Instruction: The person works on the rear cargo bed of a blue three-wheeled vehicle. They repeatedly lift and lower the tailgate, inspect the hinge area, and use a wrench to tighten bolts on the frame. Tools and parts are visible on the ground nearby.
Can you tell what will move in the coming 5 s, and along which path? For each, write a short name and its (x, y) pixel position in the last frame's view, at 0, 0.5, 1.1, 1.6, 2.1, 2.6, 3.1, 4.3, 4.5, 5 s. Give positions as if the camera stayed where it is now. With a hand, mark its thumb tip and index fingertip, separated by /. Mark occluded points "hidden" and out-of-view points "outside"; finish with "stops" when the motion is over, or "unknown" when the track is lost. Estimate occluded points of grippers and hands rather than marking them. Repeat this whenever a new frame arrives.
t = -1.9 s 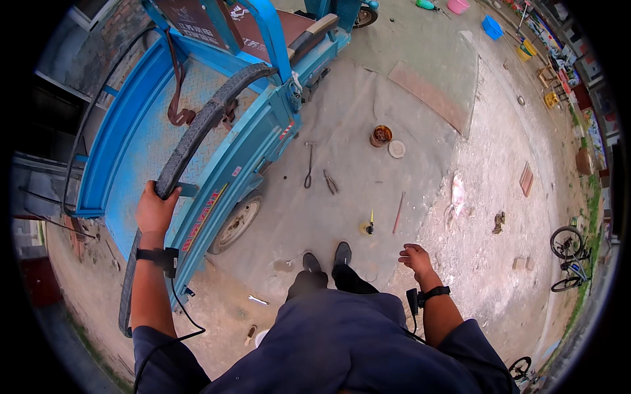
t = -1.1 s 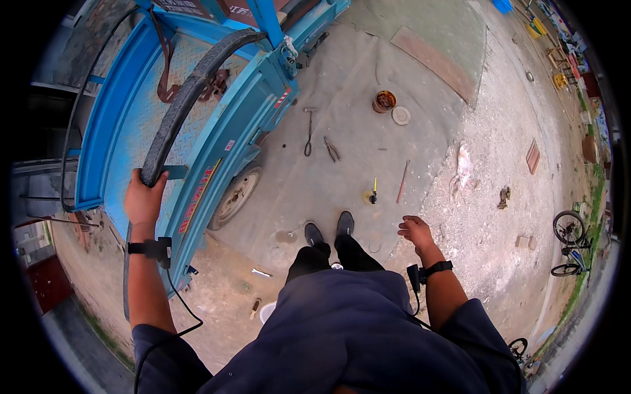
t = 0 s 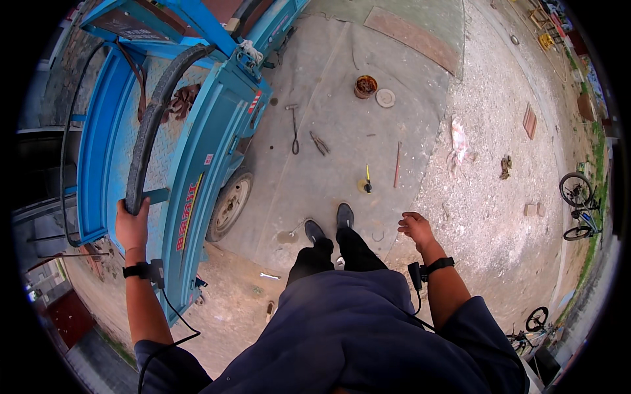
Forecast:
left hand: (146, 200)/(128, 201) (146, 200)/(126, 200) (144, 200)/(126, 200) (140, 205)/(125, 207) (142, 213)/(129, 216) (142, 216)/(131, 223) (163, 123)/(134, 120) (135, 141)/(121, 137) (136, 141)/(122, 135) (144, 122)/(125, 117)
right hand: (406, 217)/(402, 215) (405, 216)/(401, 213) (408, 218)/(404, 215) (416, 212)/(412, 211) (408, 174)/(404, 174) (415, 156)/(411, 158) (434, 129)/(430, 131) (432, 121)/(428, 124) (428, 121)/(425, 124) (438, 130)/(434, 133)

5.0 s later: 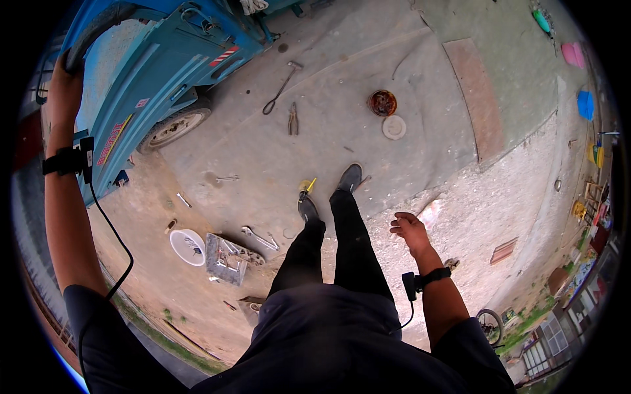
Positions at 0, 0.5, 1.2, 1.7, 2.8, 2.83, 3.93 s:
left hand: (81, 59)/(70, 47) (170, 171)/(157, 151) (282, 317)/(279, 311) (312, 323)/(309, 318) (325, 329)/(322, 324) (325, 329)/(322, 325) (280, 314)/(280, 310)
right hand: (399, 218)/(396, 215) (398, 245)/(396, 239) (357, 230)/(357, 222) (388, 229)/(387, 221) (386, 240)/(384, 231) (385, 240)/(383, 231) (299, 294)/(301, 287)

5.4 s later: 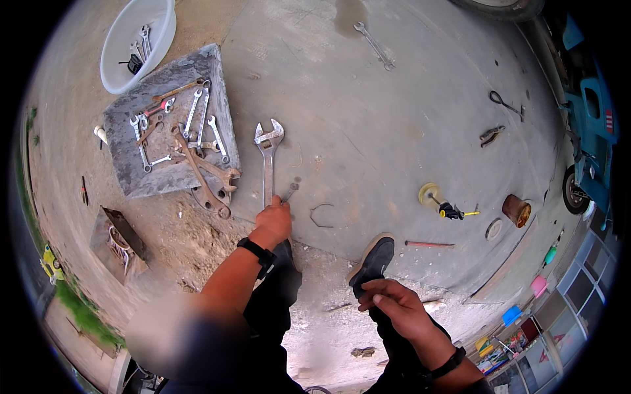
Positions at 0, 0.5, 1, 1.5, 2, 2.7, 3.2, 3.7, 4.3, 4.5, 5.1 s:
small silver wrench: (287, 196) (317, 269) outside outside outside outside outside outside outside stops
left hand: (288, 221)/(285, 210) (322, 264)/(326, 264) (327, 385)/(337, 375) outside outside outside outside outside outside outside outside
right hand: (375, 298)/(364, 288) (360, 301)/(360, 281) outside outside outside outside outside outside outside outside outside

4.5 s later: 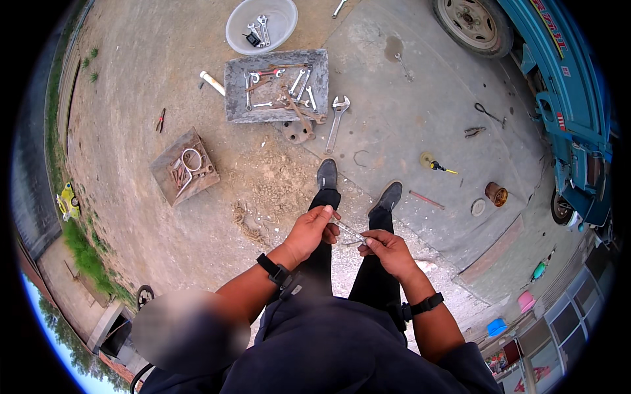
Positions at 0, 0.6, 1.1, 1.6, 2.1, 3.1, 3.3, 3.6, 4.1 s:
small silver wrench: (349, 230) (349, 232) (370, 246) (383, 258) (304, 188) (413, 204) (418, 200) (447, 200) (508, 211)
left hand: (329, 208)/(338, 219) (329, 212)/(338, 222) (354, 253)/(359, 251) (379, 264)/(375, 266) (307, 185)/(311, 188) (413, 212)/(409, 215) (420, 204)/(415, 207) (448, 205)/(443, 208) (510, 214)/(505, 215)
right hand: (368, 241)/(362, 235) (371, 242)/(365, 235) (388, 242)/(383, 237) (396, 254)/(391, 251) (465, 259)/(462, 251) (473, 269)/(471, 262) (478, 265)/(476, 258) (497, 258)/(494, 252) (584, 215)/(589, 212)

